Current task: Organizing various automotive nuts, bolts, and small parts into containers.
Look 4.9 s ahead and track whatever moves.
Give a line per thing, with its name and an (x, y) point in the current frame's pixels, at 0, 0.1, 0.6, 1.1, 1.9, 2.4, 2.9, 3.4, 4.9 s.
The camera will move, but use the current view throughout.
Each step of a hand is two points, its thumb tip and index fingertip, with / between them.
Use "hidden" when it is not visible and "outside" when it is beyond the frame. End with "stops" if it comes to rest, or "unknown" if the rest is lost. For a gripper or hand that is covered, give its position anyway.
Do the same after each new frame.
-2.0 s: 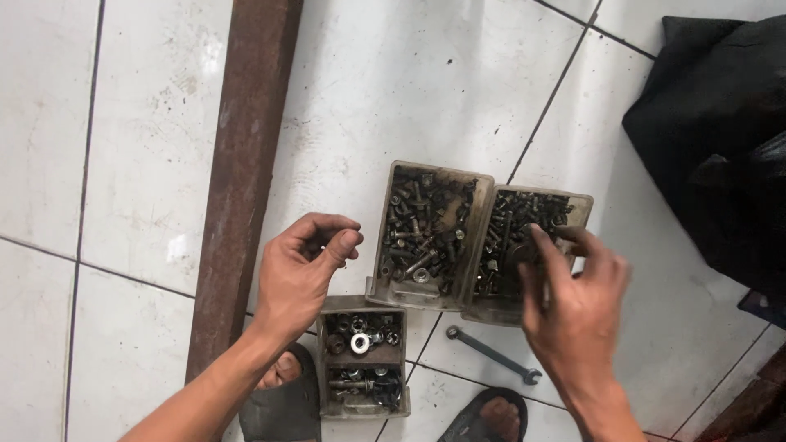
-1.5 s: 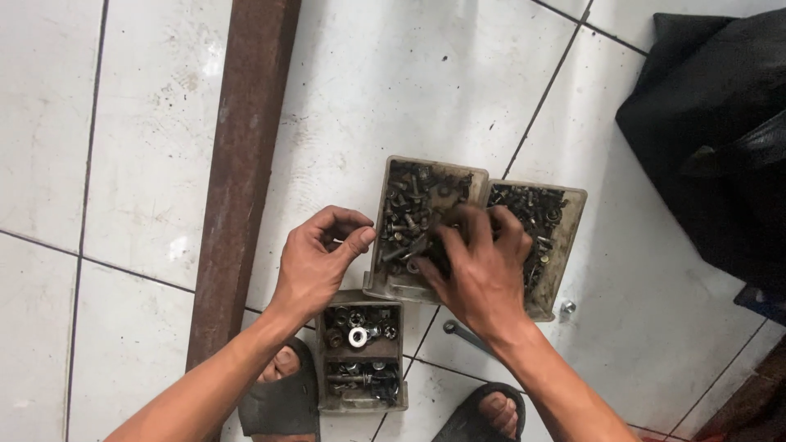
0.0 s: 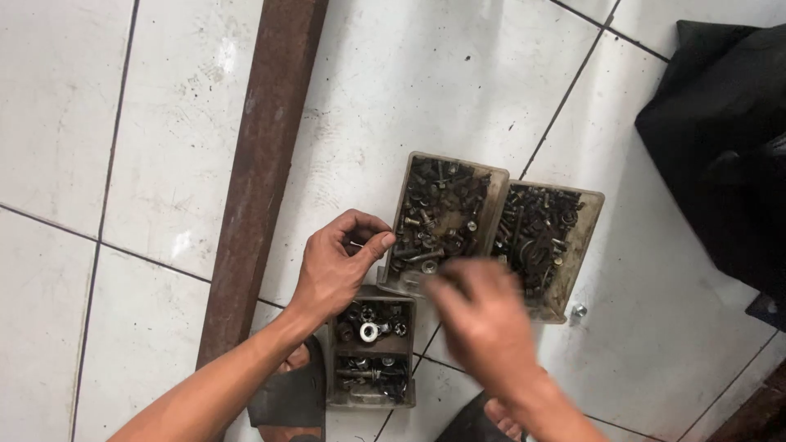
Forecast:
small two-compartment parts tray: (372, 350) (372, 350) (373, 348) (406, 342) (420, 346) (414, 352) stops
small dark bolt: (357, 243) (358, 245) (349, 258) (372, 306) (395, 312) (397, 313) (396, 311) (396, 311) hidden
wide silver washer: (368, 331) (368, 331) (384, 322) (426, 323) (455, 342) (457, 344) (460, 347) hidden hidden
left hand: (393, 237)/(389, 237) (393, 239)/(388, 237) (384, 251)/(378, 247) (386, 315)/(382, 302) (406, 321)/(397, 306) (409, 324)/(401, 308) stops
right hand: (446, 297)/(430, 274) (424, 338)/(403, 314) (416, 361)/(392, 320) (452, 370)/(440, 320) (469, 381)/(452, 358) (444, 363)/(426, 326) (454, 378)/(458, 366) (498, 342)/(508, 331) (510, 337)/(510, 327)

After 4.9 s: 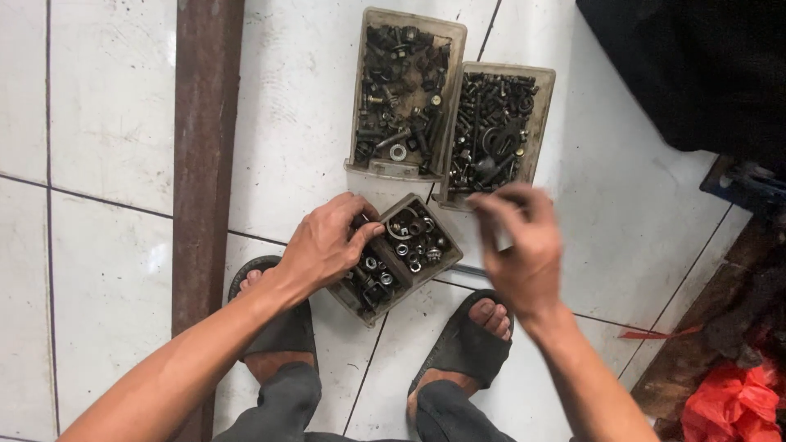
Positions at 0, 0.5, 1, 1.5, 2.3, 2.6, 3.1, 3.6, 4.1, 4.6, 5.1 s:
left hand: (381, 228)/(372, 220) (381, 228)/(373, 220) (385, 234)/(376, 227) (382, 233)/(372, 226) (379, 232)/(364, 226) (379, 233)/(365, 227) (382, 254)/(373, 230) (379, 248)/(383, 239) (363, 221)/(364, 224) (357, 209)/(354, 203) (362, 217)/(358, 214)
right hand: (475, 216)/(474, 202) (441, 263)/(438, 253) (431, 303)/(417, 276) (427, 291)/(420, 269) (439, 308)/(416, 271) (434, 306)/(416, 276) (440, 264)/(442, 242) (448, 264)/(444, 245) (405, 262)/(390, 235) (393, 308)/(393, 283) (391, 311)/(401, 267)

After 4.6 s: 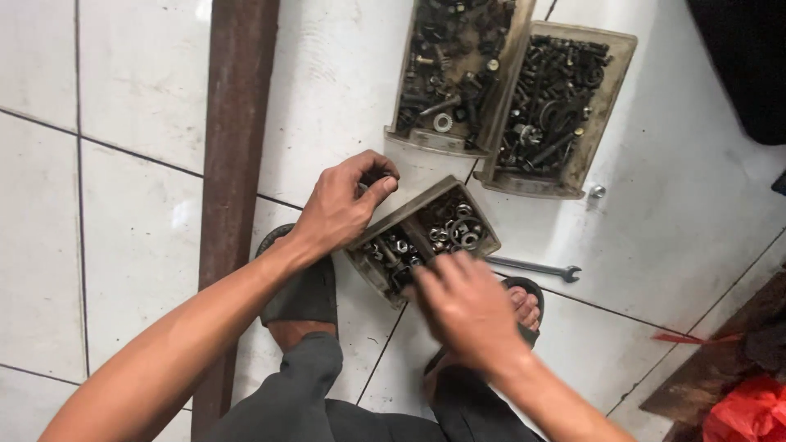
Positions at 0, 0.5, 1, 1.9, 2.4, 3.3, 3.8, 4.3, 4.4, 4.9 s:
left hand: (394, 182)/(390, 176) (398, 191)/(394, 188) (402, 196)/(396, 191) (400, 188)/(396, 183) (412, 204)/(407, 195) (404, 201)/(399, 192) (397, 189)/(393, 181) (405, 206)/(399, 198) stops
right hand: (423, 290)/(426, 264) (422, 292)/(436, 247) (404, 281)/(411, 264) (483, 258)/(494, 229) (411, 299)/(401, 269) (469, 259)/(466, 234) (466, 264)/(466, 248) (409, 321)/(400, 285) (413, 309)/(410, 277) (417, 322)/(408, 286)

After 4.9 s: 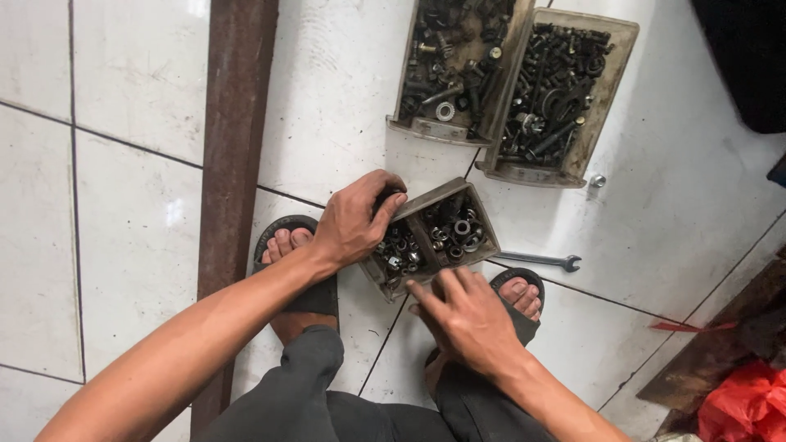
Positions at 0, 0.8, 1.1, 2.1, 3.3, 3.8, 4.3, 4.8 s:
small two-compartment parts tray: (429, 237) (423, 240) (436, 211) (462, 176) (460, 180) stops
left hand: (401, 196)/(398, 187) (390, 190)/(386, 181) (378, 175)/(380, 172) (406, 203)/(414, 188) (411, 206)/(381, 217) (399, 183)/(366, 209) (403, 194)/(380, 203) (407, 195)/(387, 203)
right hand: (418, 312)/(410, 277) (444, 283)/(416, 270) (475, 250)/(444, 233) (458, 235)/(430, 201) (438, 223)/(452, 211) (469, 224)/(465, 205) (441, 238)/(415, 214) (436, 237)/(419, 216)

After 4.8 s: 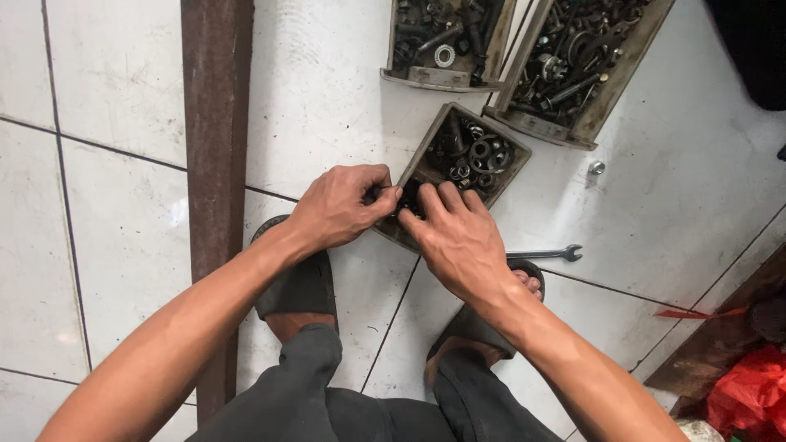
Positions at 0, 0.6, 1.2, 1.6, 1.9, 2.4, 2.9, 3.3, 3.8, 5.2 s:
silver flange nut: hidden (458, 226) (471, 224) (473, 230) (475, 234) (474, 240) (420, 291) (417, 284) (431, 279) (430, 243)
small dark bolt: hidden hidden (448, 219) (462, 227) (467, 233) (468, 236) (451, 253) (439, 264) (427, 276) (433, 242)
left hand: (397, 192)/(378, 201) (416, 194)/(430, 191) (444, 230)/(453, 201) (453, 236)/(465, 213) (457, 240)/(468, 219) (460, 249)/(464, 229) (417, 298)/(412, 280) (413, 290)/(410, 269) (423, 286)/(425, 261) (426, 254)/(433, 232)
right hand: (429, 234)/(411, 212) (472, 231)/(464, 216) (475, 240)/(475, 212) (473, 249)/(481, 220) (475, 247)/(486, 222) (470, 251)/(482, 229) (418, 308)/(427, 284) (421, 297)/(426, 275) (430, 288)/(443, 268) (501, 270)/(503, 249)

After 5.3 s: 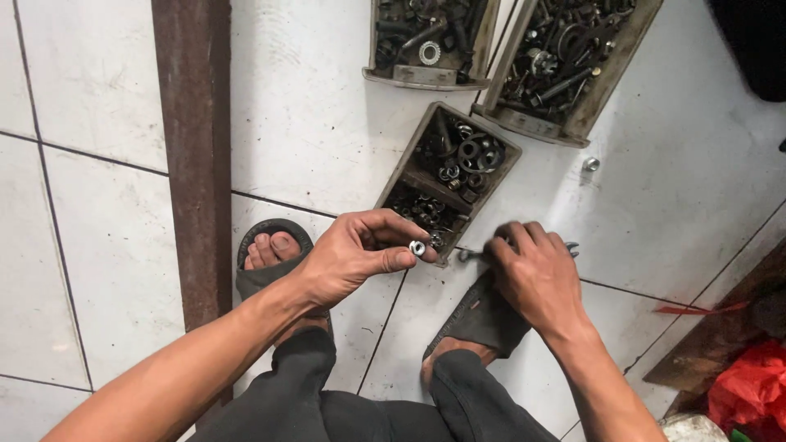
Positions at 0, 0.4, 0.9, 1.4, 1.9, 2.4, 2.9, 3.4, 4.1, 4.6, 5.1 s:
combination wrench: (517, 253) (538, 232) (489, 270) (499, 266) (491, 271) (542, 217) (549, 223) stops
silver flange nut: (418, 248) (408, 230) (435, 245) (427, 243) (437, 244) hidden hidden hidden hidden hidden hidden
small dark bolt: (421, 247) (411, 230) (416, 235) (420, 240) (425, 245) hidden hidden hidden hidden hidden hidden
left hand: (412, 259)/(422, 237) (401, 241)/(413, 222) (424, 255)/(436, 232) (431, 252)/(433, 227) (418, 240)/(428, 241) (366, 174)/(372, 178) (334, 154)/(358, 169) (330, 149)/(346, 177) (355, 168)/(373, 168) (366, 165)/(372, 175) (371, 169)/(373, 174)
right hand: (501, 266)/(493, 247) (525, 244)/(526, 215) (459, 268)/(467, 252) (450, 264)/(455, 246) (468, 263)/(474, 242) (531, 217)/(535, 196) (401, 260)/(400, 221) (428, 259)/(422, 236) (437, 240)/(422, 220) (409, 261)/(414, 220) (420, 262)/(425, 225)

